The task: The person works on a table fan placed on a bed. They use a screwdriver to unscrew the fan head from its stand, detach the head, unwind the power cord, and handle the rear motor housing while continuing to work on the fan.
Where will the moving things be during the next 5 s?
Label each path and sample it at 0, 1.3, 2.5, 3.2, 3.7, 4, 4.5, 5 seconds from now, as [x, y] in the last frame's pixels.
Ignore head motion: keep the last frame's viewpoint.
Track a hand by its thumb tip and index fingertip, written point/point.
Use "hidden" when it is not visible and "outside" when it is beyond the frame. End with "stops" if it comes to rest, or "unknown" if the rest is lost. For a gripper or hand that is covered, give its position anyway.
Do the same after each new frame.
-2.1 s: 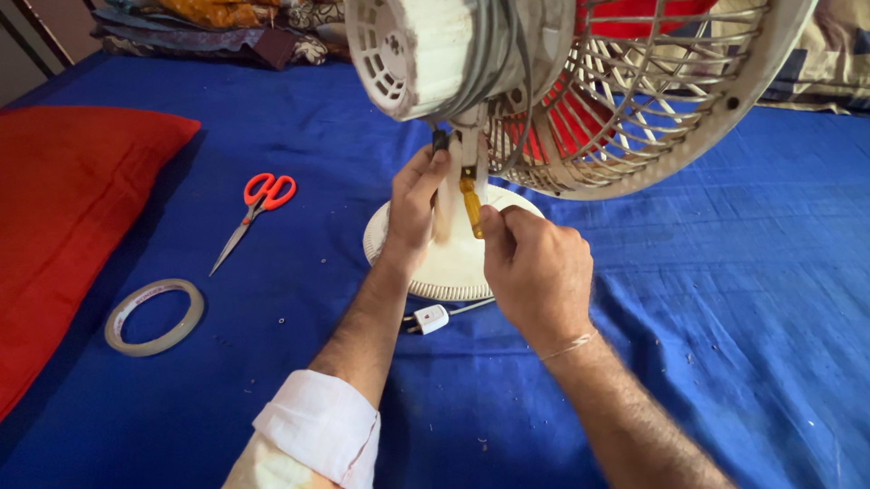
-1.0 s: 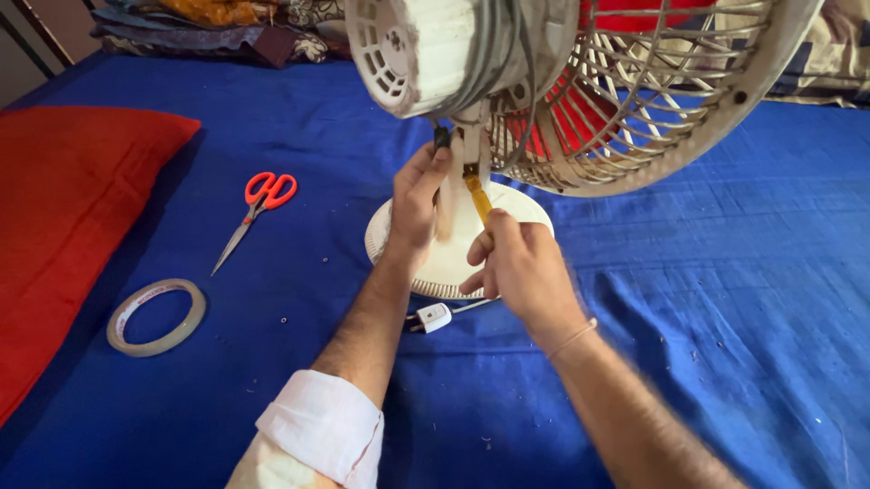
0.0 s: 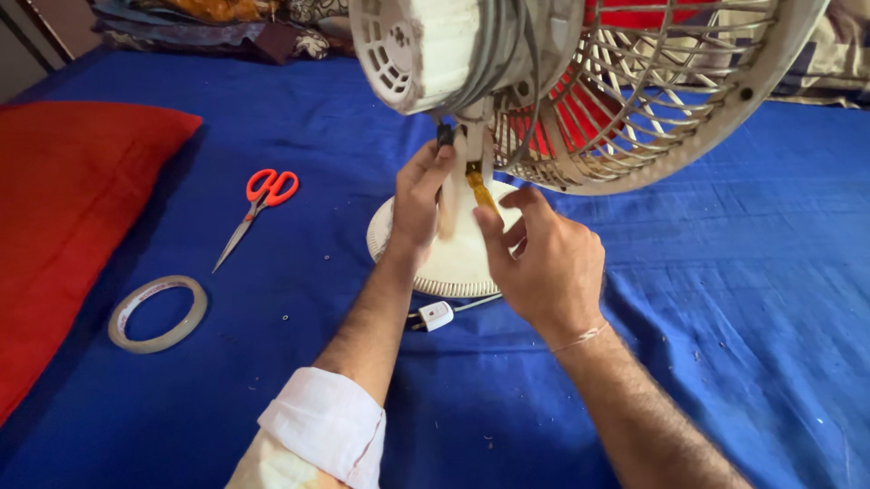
right hand: [482, 214]/[506, 210] [480, 227]/[496, 221] [483, 225]/[498, 222] [458, 237]/[512, 180] [470, 222]/[487, 218] [466, 239]/[481, 217] [472, 238]/[502, 201] [469, 218]/[497, 246]

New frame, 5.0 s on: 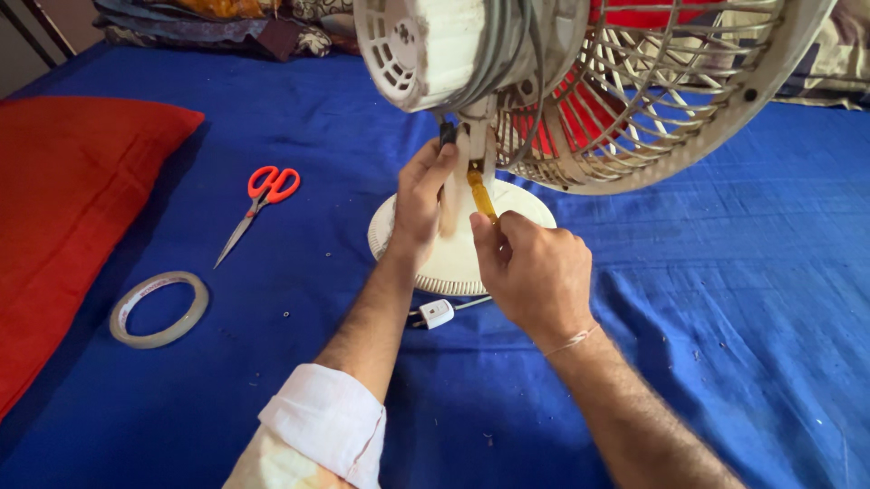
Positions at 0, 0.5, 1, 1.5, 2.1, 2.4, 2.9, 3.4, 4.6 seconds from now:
right hand: [471, 216]/[499, 245] [483, 222]/[497, 224] [494, 201]/[507, 235] [475, 222]/[496, 221] [477, 228]/[496, 215] [491, 206]/[490, 247] [474, 220]/[496, 220] [472, 230]/[510, 204] [474, 225]/[498, 250]

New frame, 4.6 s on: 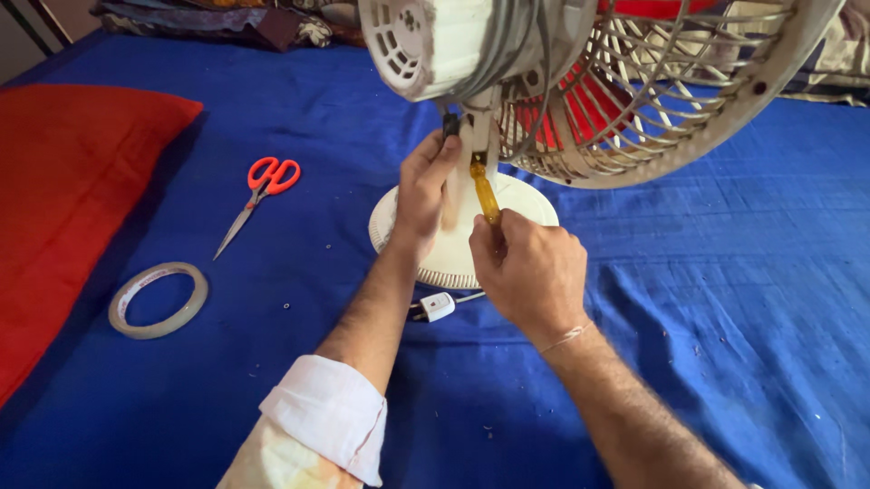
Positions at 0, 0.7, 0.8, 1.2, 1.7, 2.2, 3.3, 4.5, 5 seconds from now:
white table fan with red blades: [538, 79] [550, 85] [552, 87] [551, 82] [550, 83] [548, 75] [554, 62] stops
yellow-handled screwdriver: [485, 193] [489, 193] [489, 194] [489, 187] [556, 225] [640, 321] stops
left hand: [453, 139]/[469, 139] [460, 142]/[473, 132] [461, 143]/[474, 130] [473, 144]/[479, 129] [472, 144]/[477, 134] [496, 149]/[480, 113] [488, 111]/[479, 83] [506, 123]/[492, 121] [494, 117]/[483, 120]
right hand: [476, 218]/[499, 244] [487, 218]/[518, 241] [487, 219]/[518, 243] [485, 202]/[504, 218] [568, 259]/[578, 241] [643, 340]/[699, 279] [677, 113]/[730, 25] [701, 80]/[744, 15] [688, 88]/[743, 21]

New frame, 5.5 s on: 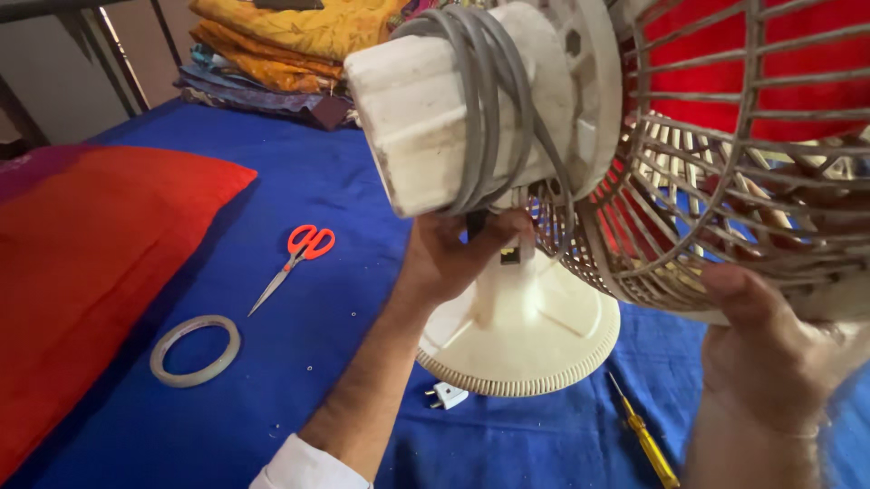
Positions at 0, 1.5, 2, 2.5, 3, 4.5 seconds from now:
white table fan with red blades: [578, 163] [627, 163] [623, 162] [566, 180] [575, 186] [554, 151]
left hand: [512, 224]/[511, 188] [553, 217]/[535, 166] [497, 201]/[507, 182] [466, 219]/[472, 200] [491, 243]/[460, 241] [521, 235]/[490, 203]
right hand: [708, 271]/[809, 186] [857, 306]/[838, 257] outside/[826, 233] [787, 223]/[753, 186] [808, 219]/[762, 181] [780, 248]/[789, 187]

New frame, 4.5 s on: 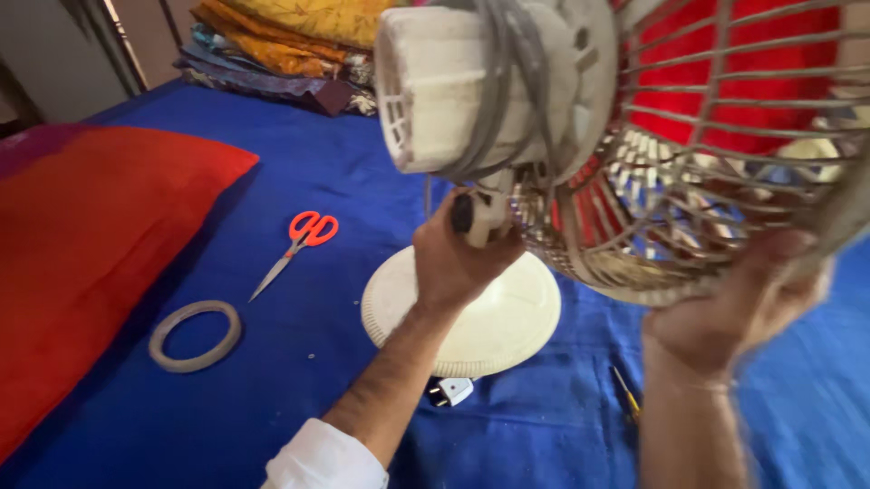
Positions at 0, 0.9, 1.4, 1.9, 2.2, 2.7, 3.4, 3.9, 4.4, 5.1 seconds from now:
white table fan with red blades: [564, 143] [665, 116] [630, 145] [667, 131] [698, 123] [581, 171] [617, 173] [625, 181] [626, 186] [650, 181]
left hand: [527, 227]/[495, 194] [581, 244]/[546, 171] [552, 259]/[545, 222] [541, 256]/[534, 197] [578, 265]/[553, 214] [518, 245]/[489, 211] [580, 241]/[541, 204] [594, 247]/[562, 223] [604, 246]/[579, 224] [630, 245]/[606, 216]
right hand: [792, 248]/[804, 186] outside outside/[837, 192] outside/[857, 209] outside [810, 241]/[781, 192] [842, 241]/[807, 186] [604, 235]/[581, 73] [541, 224]/[549, 88] [595, 196]/[649, 27]

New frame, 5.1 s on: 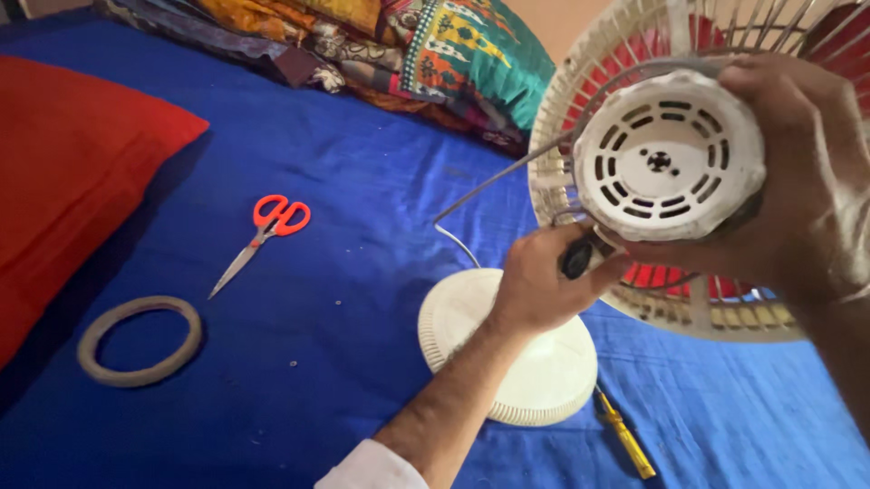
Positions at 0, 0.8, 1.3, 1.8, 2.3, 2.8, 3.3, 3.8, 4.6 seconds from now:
white table fan with red blades: [666, 211] [686, 199] [691, 177] [642, 153] [653, 179] [605, 209] [581, 192] [562, 168] [503, 151]
left hand: [624, 265]/[600, 235] [632, 258]/[612, 214] [635, 261]/[633, 206] [592, 221]/[546, 194] [583, 263]/[570, 230] [513, 256]/[503, 171] [485, 205]/[438, 80] [456, 154]/[379, 63] [415, 128]/[324, 38]
right hand: [620, 220]/[737, 74] [627, 224]/[753, 77] [640, 195]/[757, 51] [565, 173]/outside [575, 186]/[644, 25] [536, 246]/[543, 141] [481, 208]/[440, 17] [431, 320]/[464, 217] [430, 296]/[458, 233]

